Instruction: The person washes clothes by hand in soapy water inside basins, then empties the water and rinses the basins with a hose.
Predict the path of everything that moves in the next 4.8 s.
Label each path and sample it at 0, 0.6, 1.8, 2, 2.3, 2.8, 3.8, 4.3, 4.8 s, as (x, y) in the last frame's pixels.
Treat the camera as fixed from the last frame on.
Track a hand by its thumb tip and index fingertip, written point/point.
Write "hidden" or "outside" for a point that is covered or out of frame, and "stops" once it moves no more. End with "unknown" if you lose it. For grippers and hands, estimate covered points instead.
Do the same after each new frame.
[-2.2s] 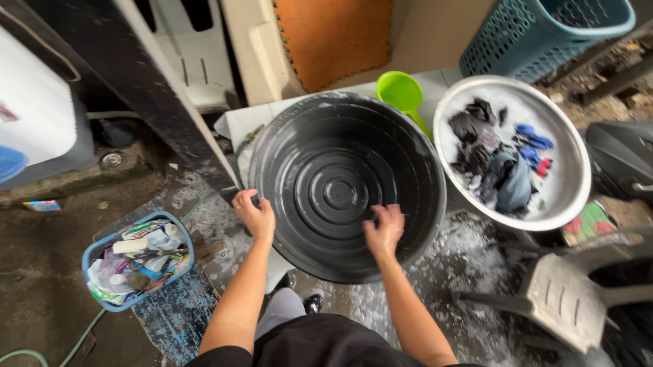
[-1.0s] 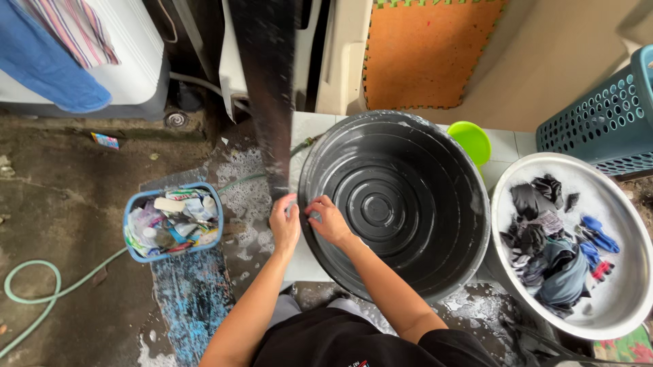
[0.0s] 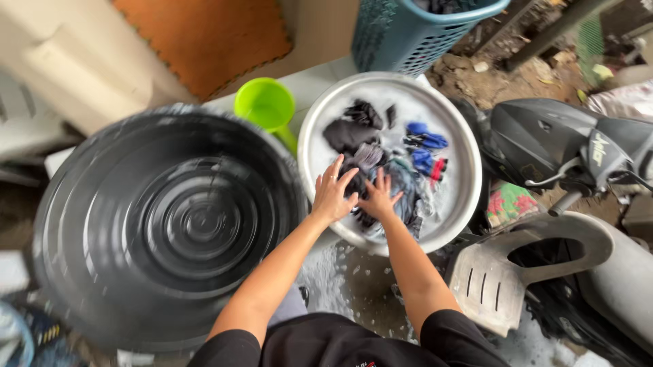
pile of wet soapy clothes: (386, 163) (381, 161) (367, 169) (370, 169) (373, 160) (370, 165) stops
left hand: (356, 197)/(355, 170) (377, 192)/(370, 156) (367, 195)/(355, 184) (369, 196)/(360, 188) (386, 169)/(380, 163) (359, 192)/(348, 188) (388, 194)/(394, 191) (362, 182)/(347, 182) (377, 183)/(372, 174)
right hand: (355, 202)/(363, 179) (376, 191)/(375, 178) (388, 163)/(380, 163) (389, 162)/(382, 162) (390, 147)/(390, 146) (365, 181)/(361, 169) (362, 190)/(356, 181) (391, 165)/(371, 168) (375, 186)/(369, 170)

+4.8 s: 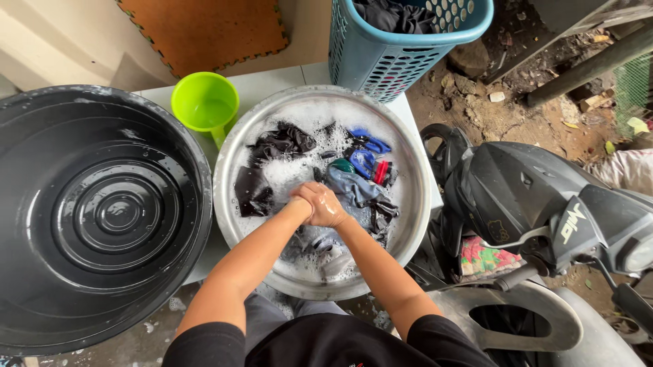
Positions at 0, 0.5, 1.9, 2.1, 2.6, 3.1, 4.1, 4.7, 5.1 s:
pile of wet soapy clothes: (316, 186) (318, 187) (315, 186) (321, 186) (319, 193) (321, 182) (329, 192) stops
left hand: (322, 206)/(322, 194) (303, 221)/(306, 195) (356, 212)/(368, 215) (335, 218)/(335, 218) (299, 211)/(295, 195) (291, 216)/(291, 204) (281, 186)/(276, 189) (224, 218)/(238, 209) (80, 244)/(85, 243)
right hand: (298, 214)/(293, 195) (313, 213)/(312, 200) (318, 153)/(325, 156) (315, 175)/(316, 164) (340, 183)/(353, 176) (309, 206)/(310, 202) (290, 202)/(288, 195) (221, 211)/(217, 202) (91, 258)/(95, 235)

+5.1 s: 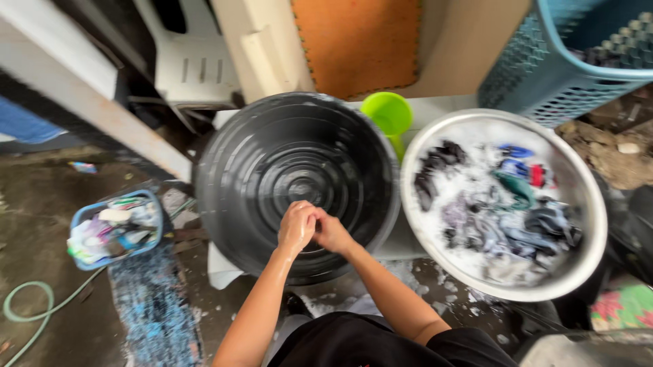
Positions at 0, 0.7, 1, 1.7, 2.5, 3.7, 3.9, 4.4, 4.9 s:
green garden hose with brass nozzle: hidden hidden hidden hidden (227, 142) (231, 123) (240, 141) (256, 188) (252, 197)
left hand: (313, 214)/(316, 215) (251, 195)/(256, 193) (248, 182)/(252, 177) (217, 132)/(222, 126) (233, 143)/(229, 134) (222, 132)/(221, 121) (227, 144)/(227, 131) (237, 194)/(245, 181) (223, 205)/(212, 200)
right hand: (306, 229)/(309, 211) (268, 292)/(243, 251) (260, 246)/(258, 229) (239, 158)/(239, 151) (218, 142)/(211, 124) (259, 133)/(249, 133) (255, 143)/(246, 148) (265, 182)/(253, 179) (274, 187)/(259, 188)

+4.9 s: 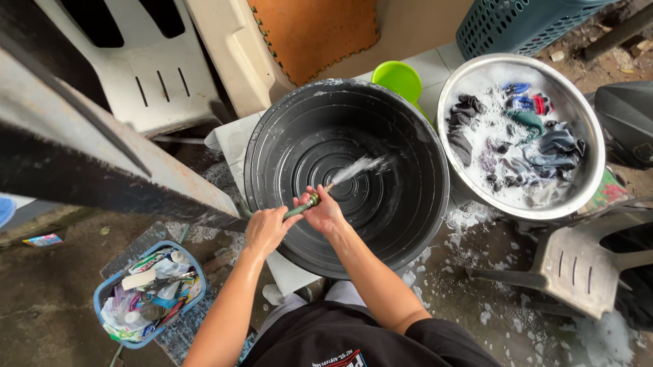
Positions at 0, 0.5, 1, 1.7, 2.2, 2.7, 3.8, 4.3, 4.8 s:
green garden hose with brass nozzle: (313, 200) (331, 204) (307, 154) (330, 168) (309, 135) (315, 120) (360, 173) (348, 170) (375, 182)
left hand: (302, 216)/(284, 216) (327, 222)/(307, 234) (310, 172)/(298, 186) (330, 189)/(313, 204) (310, 156)/(300, 159) (312, 135)/(303, 142) (357, 190)/(345, 192) (350, 192)/(340, 189) (364, 202)/(358, 192)
right hand: (321, 184)/(309, 189) (350, 157)/(344, 162) (337, 155)/(328, 150) (335, 111)/(328, 118) (293, 91)/(287, 93) (306, 106)/(305, 80) (354, 155)/(351, 154) (334, 126)/(326, 125) (397, 128)/(387, 123)

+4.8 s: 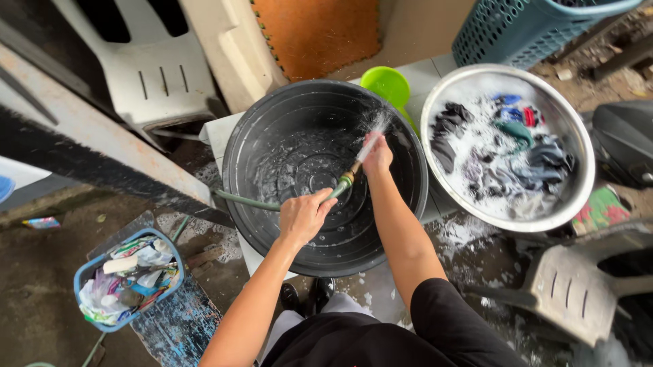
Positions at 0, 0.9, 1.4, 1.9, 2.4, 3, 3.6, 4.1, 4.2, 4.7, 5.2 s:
large black plastic basin: (324, 178) (324, 178) (324, 178) (324, 178) (324, 178) (324, 178) (324, 178) (324, 178) (324, 178) (321, 172) (308, 168)
green garden hose with brass nozzle: (347, 179) (369, 219) (384, 224) (335, 263) (305, 268) (288, 238) (279, 203) (291, 173) (282, 178) (260, 204) (257, 187)
left hand: (334, 198)/(330, 189) (358, 235)/(354, 225) (372, 236)/(361, 232) (331, 274)/(319, 275) (306, 286)/(294, 289) (302, 265)/(287, 254) (296, 226)/(283, 218) (295, 197)/(289, 187) (289, 199)/(284, 194) (261, 222)/(255, 216) (255, 204)/(249, 197)
right hand: (383, 132)/(374, 127) (404, 189)/(406, 170) (410, 184)/(409, 166) (367, 233)/(369, 237) (305, 227)/(301, 230) (264, 202)/(257, 205) (265, 162)/(259, 159) (300, 131)/(295, 133) (295, 143)/(291, 138) (287, 266)/(270, 234) (246, 234)/(243, 212)

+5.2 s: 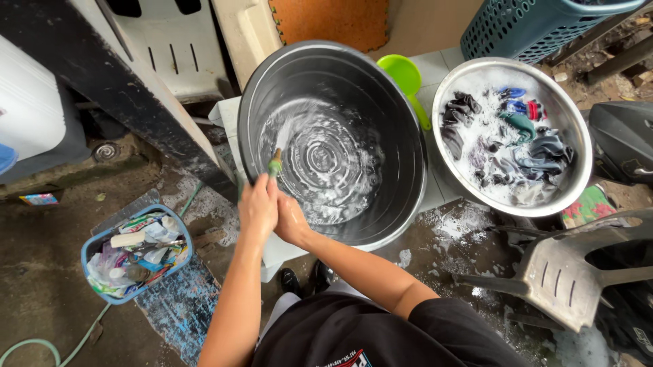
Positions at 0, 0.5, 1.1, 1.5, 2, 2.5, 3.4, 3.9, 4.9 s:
large black plastic basin: (332, 147) (346, 134) (352, 119) (351, 123) (351, 132) (345, 131) (359, 112) (361, 105) (324, 142)
green garden hose with brass nozzle: (274, 165) (291, 148) (301, 142) (302, 144) (299, 142) (314, 134) (349, 155) (359, 163) (303, 185)
left hand: (273, 181)/(266, 175) (289, 163)/(283, 151) (292, 161)/(284, 151) (295, 159)/(287, 149) (296, 158)/(285, 148) (303, 148)/(297, 134) (337, 168)/(339, 152) (344, 178)/(349, 162) (299, 202)/(290, 190)
right hand: (262, 211)/(261, 189) (308, 238)/(303, 211) (359, 204)/(353, 196) (322, 192)/(320, 201) (338, 234)/(333, 226) (358, 219)/(379, 214) (321, 203)/(333, 197) (308, 192)/(320, 193) (393, 198)/(407, 196)

